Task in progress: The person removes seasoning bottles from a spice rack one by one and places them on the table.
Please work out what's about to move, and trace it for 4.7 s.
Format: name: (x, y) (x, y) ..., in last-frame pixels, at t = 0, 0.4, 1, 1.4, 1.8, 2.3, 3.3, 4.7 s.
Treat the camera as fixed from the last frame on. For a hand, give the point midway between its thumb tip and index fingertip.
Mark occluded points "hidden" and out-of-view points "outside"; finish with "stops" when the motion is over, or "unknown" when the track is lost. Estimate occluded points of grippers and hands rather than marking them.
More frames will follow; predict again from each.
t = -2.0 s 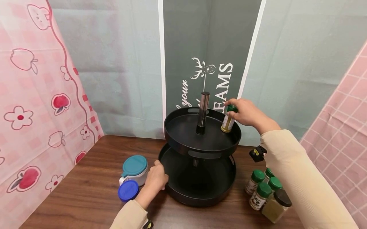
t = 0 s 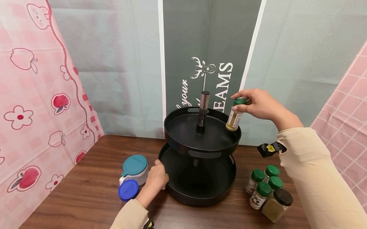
green-capped seasoning bottle: (236, 115) (239, 115) (248, 116) (254, 119) (264, 125) (274, 132) (291, 154) (294, 177)
right hand: (237, 103) (242, 104) (253, 106) (260, 110) (270, 116) (280, 125) (299, 147) (301, 172)

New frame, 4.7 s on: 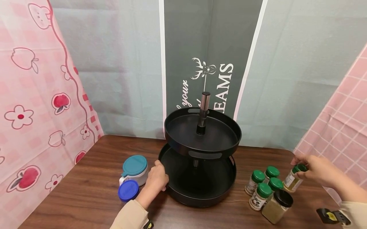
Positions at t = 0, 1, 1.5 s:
green-capped seasoning bottle: (295, 178) (291, 189) (290, 189)
right hand: (302, 173) (297, 188) (296, 187)

